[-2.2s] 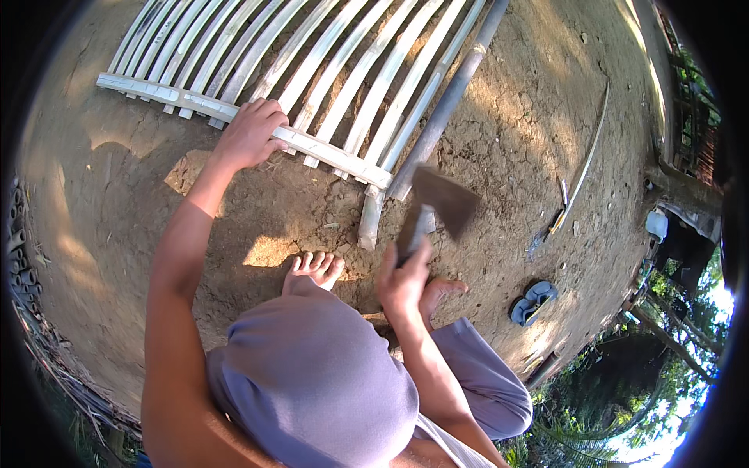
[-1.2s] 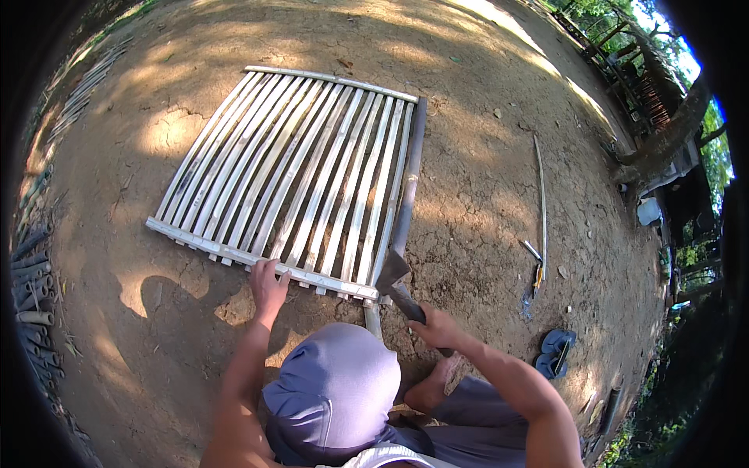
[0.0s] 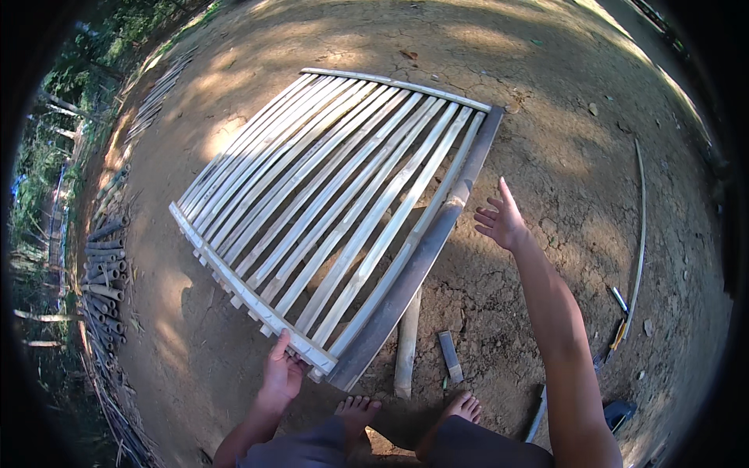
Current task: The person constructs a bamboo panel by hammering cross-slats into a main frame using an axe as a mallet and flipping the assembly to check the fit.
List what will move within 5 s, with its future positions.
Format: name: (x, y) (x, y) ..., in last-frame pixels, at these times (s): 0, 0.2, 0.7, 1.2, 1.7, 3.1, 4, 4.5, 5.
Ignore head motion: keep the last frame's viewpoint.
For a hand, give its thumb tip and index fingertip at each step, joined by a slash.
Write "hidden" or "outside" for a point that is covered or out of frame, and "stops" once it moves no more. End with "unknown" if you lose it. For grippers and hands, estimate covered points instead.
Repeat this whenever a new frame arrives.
slatted bamboo panel: (328, 187) (295, 203) (252, 223) (186, 316) (225, 296) (210, 313) (495, 174) (487, 181) (473, 206)
short pale bamboo piece: (408, 339) (408, 339) (408, 339) (408, 339) (408, 339) (408, 339) (408, 339) (408, 339) (401, 358)
left hand: (282, 331)/(294, 334) (252, 339)/(265, 339) (191, 369)/(195, 367) (162, 378)/(189, 339) (152, 381)/(165, 371) (219, 393)/(225, 392) (245, 278)/(275, 274) (315, 289)/(336, 295) (377, 327)/(382, 332)
right hand: (499, 181)/(488, 202) (452, 176)/(437, 185) (350, 219)/(350, 217) (222, 414)/(215, 357) (423, 275)/(414, 272) (250, 310)/(251, 293) (506, 236)/(523, 226) (486, 260)/(498, 248) (396, 376)/(416, 353)

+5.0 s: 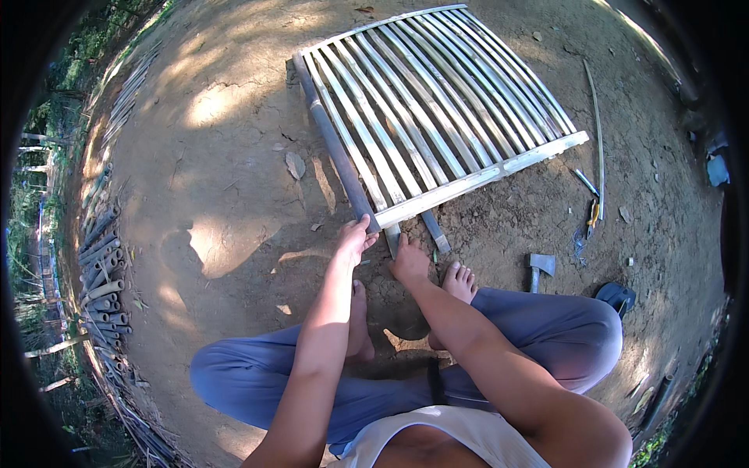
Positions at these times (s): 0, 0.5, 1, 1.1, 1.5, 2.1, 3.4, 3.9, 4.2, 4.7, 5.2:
slatted bamboo panel: (431, 99) (428, 104) (428, 104) (426, 105) (428, 109) (408, 116) (412, 117) (408, 117) (394, 113) stops
short-handled axe: (537, 273) (537, 273) (536, 275) (539, 278) (523, 215) (396, 235) (386, 223) (380, 226) (410, 217) (375, 211) (364, 224)
left hand: (367, 213)/(372, 220) (375, 224)/(377, 230) (358, 194)/(354, 205) (356, 196)/(357, 206) (360, 195)/(369, 207) (358, 197)/(365, 206) (360, 197)/(369, 203) (362, 195)/(364, 207) (345, 190)/(341, 205) (349, 198)/(348, 213) (347, 192)/(345, 207)
right hand: (391, 265)/(406, 239) (397, 271)/(410, 246) (529, 265)/(551, 263) (526, 284)/(550, 281) (523, 221)/(537, 219) (418, 255)/(426, 232) (406, 238)/(419, 220) (398, 239)/(414, 222) (426, 231)/(440, 220) (402, 228)/(415, 213) (401, 232)/(408, 211)

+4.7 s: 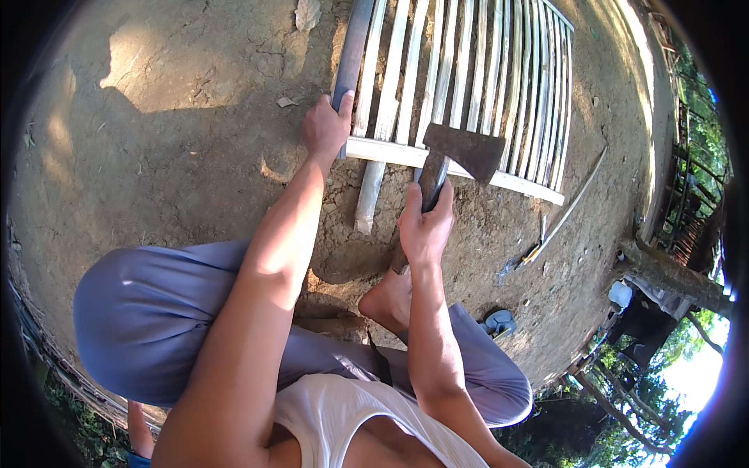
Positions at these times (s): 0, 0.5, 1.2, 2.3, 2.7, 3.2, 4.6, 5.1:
slatted bamboo panel: (474, 68) (474, 66) (482, 68) (452, 57) (465, 54) (449, 55) (437, 53) (448, 56)
short-handled axe: (435, 175) (410, 174) (383, 174) (477, 110) (412, 170) (531, 146) (524, 120) (470, 143)
left hand: (351, 95)/(332, 107) (353, 87)/(333, 100) (356, 94)/(335, 105) (329, 80)/(308, 93) (345, 81)/(318, 89) (318, 73)/(292, 85) (301, 62)/(281, 79) (306, 61)/(283, 76)
right hand: (416, 188)/(432, 177) (407, 187)/(425, 167) (378, 196)/(397, 179) (454, 129)/(463, 130) (402, 187)/(417, 183) (499, 170)/(510, 157) (473, 132)/(489, 129) (418, 158)/(442, 146)

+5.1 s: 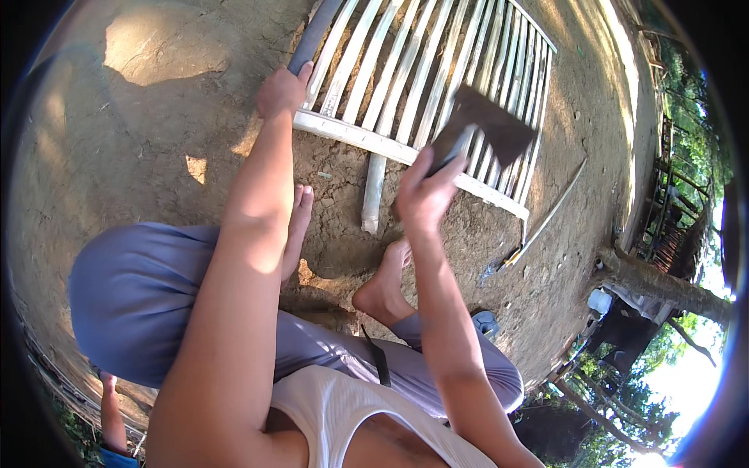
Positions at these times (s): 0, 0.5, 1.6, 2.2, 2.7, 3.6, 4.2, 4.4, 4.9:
slatted bamboo panel: (435, 68) (427, 60) (418, 69) (406, 63) (400, 73) (406, 72) (394, 68) stops
short-handled axe: (454, 143) (385, 158) (390, 172) (515, 126) (492, 130) (396, 178) (397, 178) (462, 159) (417, 171)
left hand: (306, 66)/(282, 79) (296, 62)/(276, 77) (284, 61)/(262, 77) (260, 55)/(235, 70) (260, 56)/(235, 70) (255, 42)/(229, 54) (247, 40)/(221, 54) (242, 32)/(216, 48) (235, 35)/(210, 49)
right hand: (408, 155)/(429, 146) (377, 170)/(385, 174) (381, 186)/(397, 177) (487, 134)/(486, 141) (461, 147)/(463, 153) (397, 183)/(412, 177) (392, 192)/(400, 192) (449, 167)/(447, 176) (406, 181)/(413, 187)

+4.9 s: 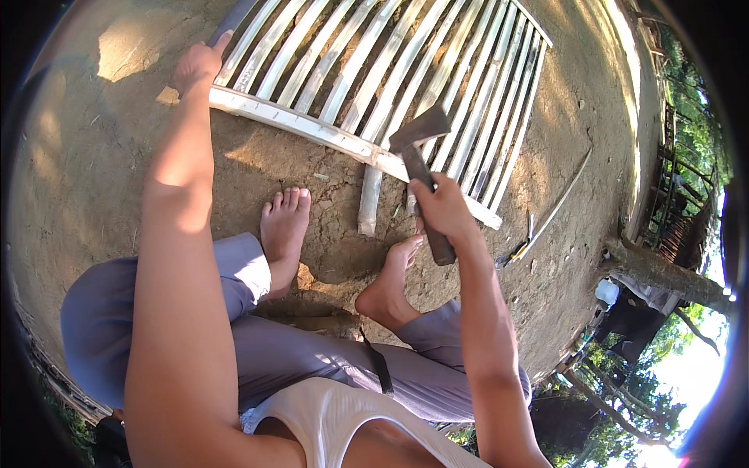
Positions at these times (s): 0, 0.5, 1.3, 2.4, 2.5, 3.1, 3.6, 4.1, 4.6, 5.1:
slatted bamboo panel: (396, 64) (382, 65) (401, 52) (413, 53) (388, 53) (402, 36) (391, 39) (373, 33) (384, 33) (376, 39)
short-handled axe: (420, 170) (406, 185) (454, 193) (408, 191) (404, 188) (467, 191) (497, 135) (511, 127) (475, 162) (513, 130)
left hand: (223, 34)/(199, 50) (219, 38)/(196, 56) (331, 143)/(345, 125) (339, 147)/(344, 122) (327, 142)/(332, 118) (301, 110)/(308, 88) (319, 122)/(315, 93) (319, 119)/(313, 91) (335, 134)/(346, 115) (313, 126)/(327, 109)
right hand: (409, 181)/(416, 186) (399, 197)/(413, 190) (443, 191)/(439, 202) (399, 198)/(413, 195) (399, 198)/(405, 201) (457, 195)/(452, 202) (457, 151)/(471, 146) (459, 139)/(475, 136) (457, 168)/(454, 179) (479, 147)/(483, 145)

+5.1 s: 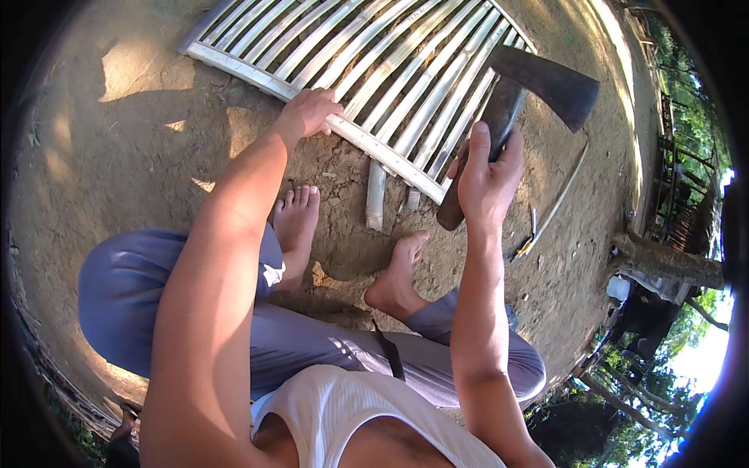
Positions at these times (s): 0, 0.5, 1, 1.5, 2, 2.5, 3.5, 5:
slatted bamboo panel: (380, 49) (372, 45) (387, 44) (386, 36) (379, 38) (394, 39) (383, 49) (356, 44)
short-handled axe: (503, 113) (470, 98) (435, 157) (450, 165) (393, 169) (408, 174) (498, 137) (390, 149)
left hand: (326, 130)/(338, 114) (330, 129)/(341, 113) (336, 131)/(343, 112) (311, 99)/(316, 89) (322, 110)/(325, 91) (323, 111)/(329, 85) (338, 129)/(347, 117) (313, 105)/(324, 95)
right hand: (474, 130)/(478, 130) (450, 129)/(463, 125) (423, 175)/(430, 179) (443, 175)/(445, 185) (398, 175)/(412, 168) (397, 186)/(413, 179) (461, 156)/(468, 155) (394, 169)/(406, 167)

